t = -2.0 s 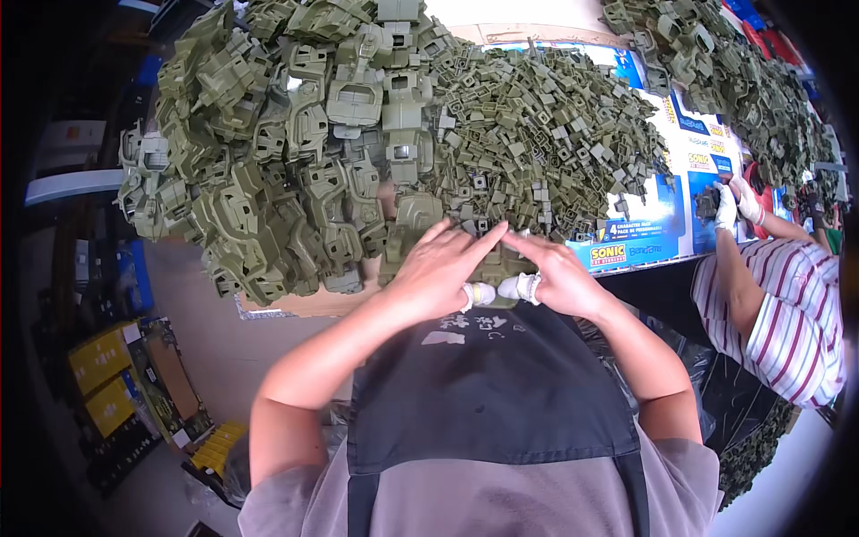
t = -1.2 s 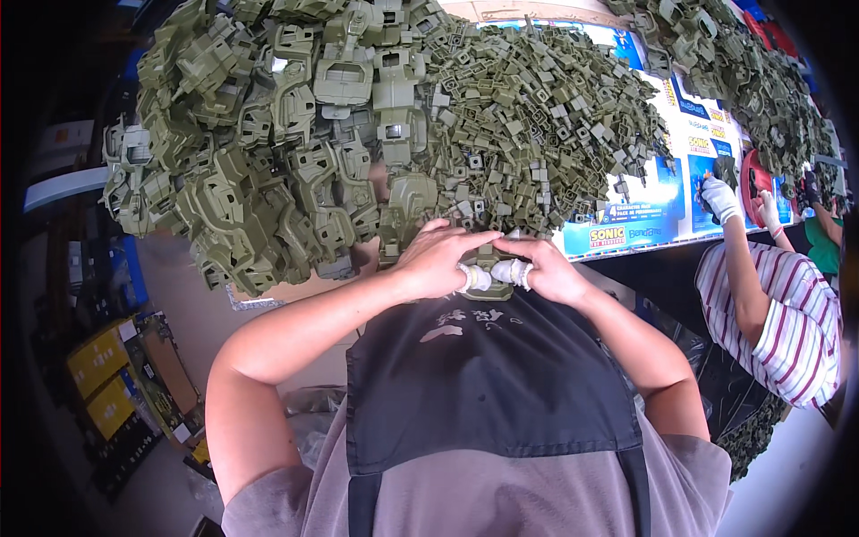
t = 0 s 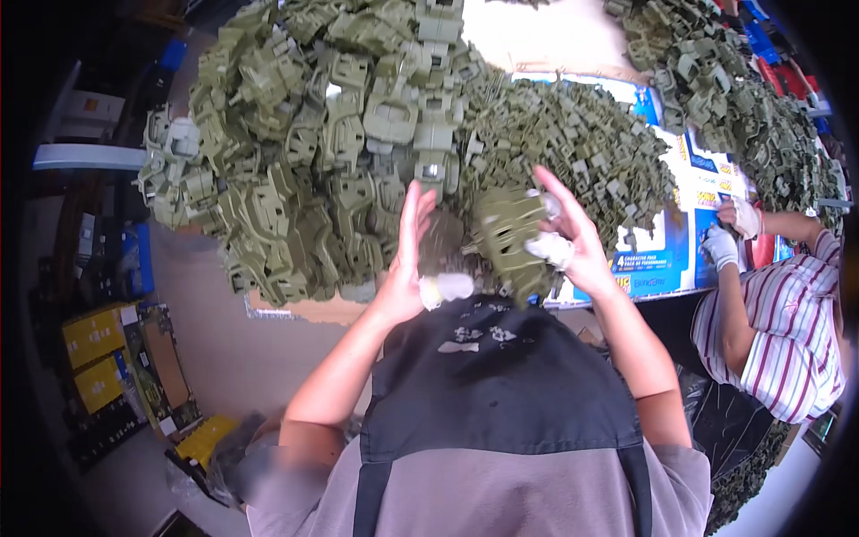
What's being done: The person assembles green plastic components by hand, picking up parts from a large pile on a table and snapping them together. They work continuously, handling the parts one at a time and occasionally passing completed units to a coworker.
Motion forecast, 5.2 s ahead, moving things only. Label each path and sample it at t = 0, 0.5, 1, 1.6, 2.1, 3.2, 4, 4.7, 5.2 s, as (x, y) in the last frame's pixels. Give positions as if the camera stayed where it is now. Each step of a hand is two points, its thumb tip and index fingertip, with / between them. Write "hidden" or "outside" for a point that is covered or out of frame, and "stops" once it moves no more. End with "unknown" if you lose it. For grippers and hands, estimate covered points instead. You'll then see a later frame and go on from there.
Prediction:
green plastic toy vehicle body: (513, 242) (532, 276) (562, 227) hidden hidden hidden hidden hidden hidden
green plastic toy vehicle body: hidden hidden hidden hidden (355, 38) (432, 264) (471, 266) (468, 262) (460, 281)
left hand: (472, 292)/(412, 187) (492, 317)/(492, 229) (500, 268)/(453, 182) (226, 88)/(171, 64) (253, 58)/(254, 16) (401, 232)/(454, 228) (481, 279)/(489, 238) (472, 273)/(486, 238) (456, 241)/(473, 245)
right hand: (523, 250)/(529, 177) (547, 305)/(558, 224) (609, 255)/(622, 224) (699, 170)/(709, 163) (571, 188)/(602, 110) (595, 154)/(590, 137) (539, 273)/(520, 247) (550, 235)/(541, 210) (520, 311)/(506, 296)

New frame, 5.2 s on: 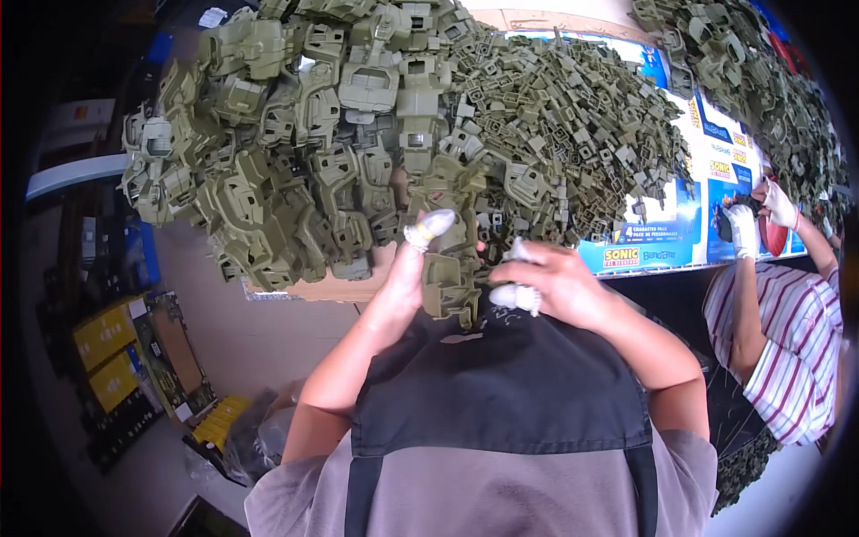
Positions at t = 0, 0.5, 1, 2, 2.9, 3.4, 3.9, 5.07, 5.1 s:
green plastic toy vehicle body: (451, 258) (462, 277) (418, 231) (483, 227) (482, 268) (465, 274) (491, 254) (724, 155) (723, 154)
green plastic vehicle side panel: (494, 166) (494, 166) (494, 166) (477, 212) (481, 269) hidden hidden hidden hidden
left hand: (444, 215)/(465, 218) (482, 234)/(482, 225) (384, 201)/(426, 202) (489, 238)/(401, 149) (450, 292)/(439, 201) (461, 298)/(462, 236) (491, 284)/(429, 169) (438, 84)/(390, 5) (410, 60)/outside
right hand: (516, 290)/(500, 275) (515, 310)/(495, 303) (531, 208)/(509, 162) (529, 255)/(528, 198) (537, 280)/(530, 243) (476, 297)/(453, 230) (514, 246)/(533, 155) (714, 176)/(704, 170) (721, 171)/(709, 170)

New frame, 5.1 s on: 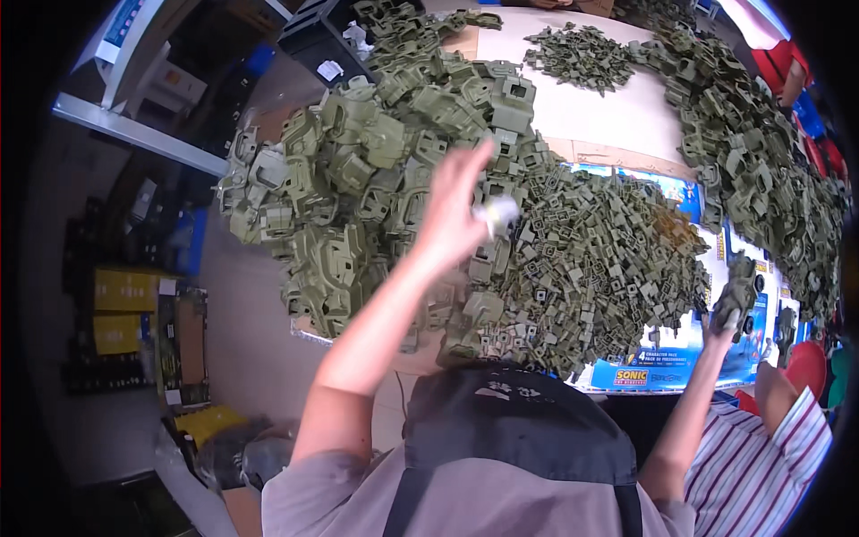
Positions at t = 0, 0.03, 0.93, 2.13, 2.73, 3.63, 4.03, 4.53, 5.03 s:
green plastic toy vehicle body: (738, 286) (739, 284) (736, 256) stops
green plastic toy vehicle body: (446, 110) (446, 110) (516, 321) (512, 332) (522, 342) (489, 335) (495, 354) (499, 364) (489, 352)
left hand: (513, 218)/(493, 144) (496, 190)/(477, 118) (509, 367)/(485, 292) (522, 334)/(530, 300) (526, 363)/(539, 318) (479, 303)/(503, 309) (499, 324)/(511, 321) (514, 334)/(515, 326) (485, 328)/(494, 325)
right hand: (728, 305)/(721, 300) (736, 300)/(728, 299) (536, 365)/(554, 297) (569, 329)/(565, 311) (562, 335)/(558, 322) (588, 348)/(590, 331) (556, 388)/(553, 372) (539, 405)/(523, 395) (519, 386)/(508, 364)

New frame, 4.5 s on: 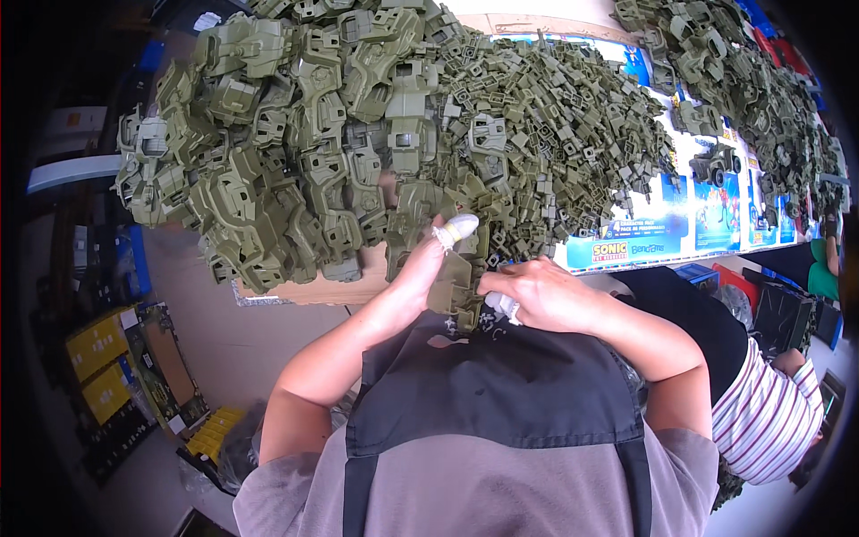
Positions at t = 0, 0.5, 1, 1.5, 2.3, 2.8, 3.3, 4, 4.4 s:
green plastic toy vehicle body: (454, 262) (438, 251) (431, 203) (426, 199) (486, 274) (486, 273) (485, 273) (455, 260) (482, 258)
green plastic vehicle side panel: (491, 169) (491, 169) (482, 168) (432, 190) hidden hidden hidden hidden hidden
left hand: (463, 223)/(464, 217) (427, 224)/(438, 221) (423, 201)/(400, 161) (415, 203)/(397, 177) (462, 286)/(494, 238) (470, 284)/(493, 234) (468, 281)/(494, 239) (439, 286)/(449, 222) (443, 270)/(463, 213)
right hand: (516, 301)/(493, 292) (486, 283)/(464, 259) (501, 228)/(505, 167) (481, 255)/(473, 209) (512, 283)/(495, 248) (524, 281)/(499, 247) (505, 279)/(493, 247) (455, 289)/(442, 219) (479, 263)/(454, 201)

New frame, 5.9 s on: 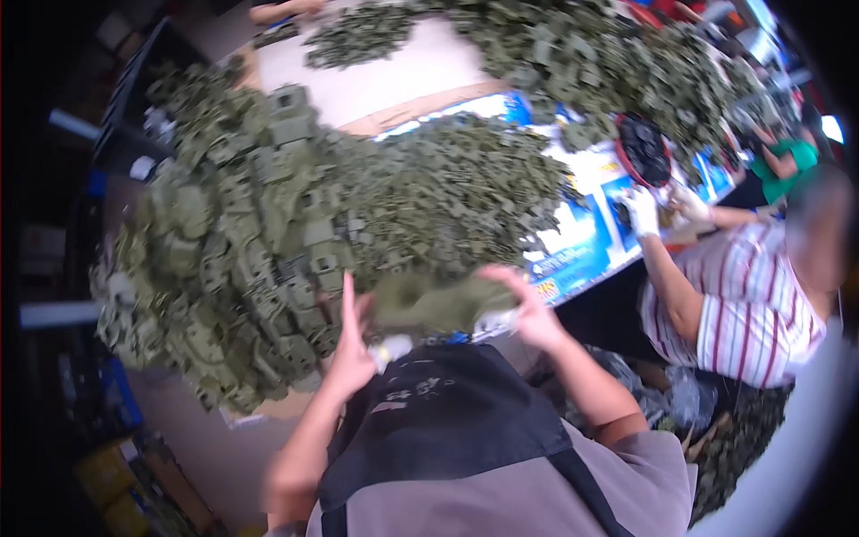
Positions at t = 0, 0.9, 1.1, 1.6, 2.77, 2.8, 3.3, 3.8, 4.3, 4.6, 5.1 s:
green plastic toy vehicle body: hidden (305, 90) (353, 142) (398, 288) (375, 330) (374, 331) (384, 327) (392, 333) (377, 324) (369, 324) (400, 347)
left hand: (408, 348)/(347, 276) (313, 106)/(291, 70) (357, 194)/(290, 157) (354, 304)/(314, 270) (337, 311)/(357, 296) (341, 310)/(357, 292) (395, 318)/(396, 288) (408, 339)/(406, 299) (369, 302)/(370, 291) (351, 305)/(377, 300) (398, 312)/(409, 310)
right hand: (484, 319)/(482, 272) (520, 203)/(509, 187) (461, 201)/(430, 187) (420, 321)/(416, 262) (446, 216)/(452, 196) (443, 228)/(451, 208) (428, 298)/(424, 283) (449, 309)/(428, 297) (465, 267)/(452, 247) (536, 215)/(533, 198) (451, 366)/(428, 363)

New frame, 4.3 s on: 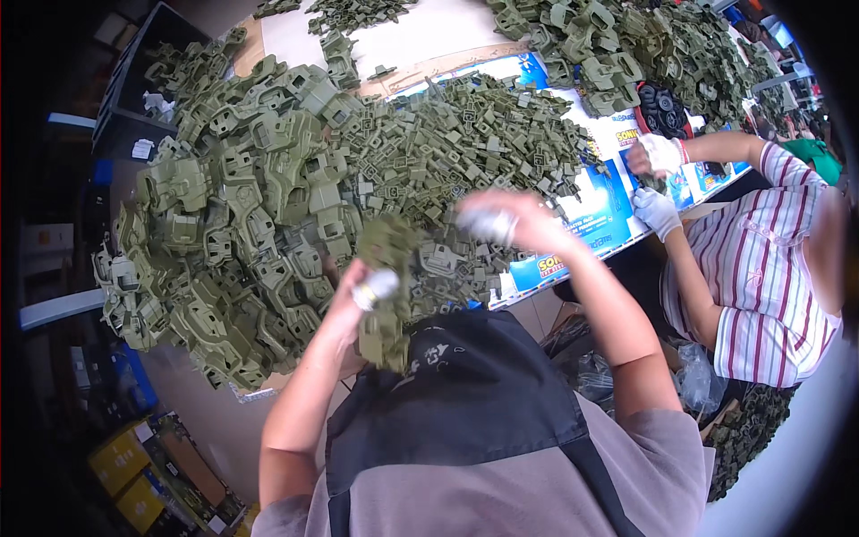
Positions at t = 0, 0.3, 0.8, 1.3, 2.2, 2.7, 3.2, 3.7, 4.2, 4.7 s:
green plastic toy vehicle body: (387, 293) (378, 294) (410, 317) (408, 323) (370, 275) (353, 272) (442, 307) (442, 322) (413, 317) (415, 328)
green plastic vehicle side panel: (436, 260) (436, 260) (436, 260) (436, 260) (405, 223) (351, 266) hidden hidden hidden hidden
left hand: (377, 270)/(379, 258) (358, 274)/(386, 268) (408, 280)/(420, 278) (408, 290)/(405, 280) (337, 263)/(354, 248) (363, 271)/(334, 254) (434, 323)/(437, 260) (424, 339)/(442, 291) (407, 346)/(390, 291) (411, 346)/(402, 303)
right hand: (479, 231)/(465, 211) (554, 179)/(552, 161) (464, 338)/(439, 335) (465, 346)/(433, 346) (453, 262)/(446, 226) (424, 304)/(412, 249) (467, 314)/(446, 271) (470, 324)/(444, 300) (431, 324)/(410, 274) (431, 325)/(385, 291)

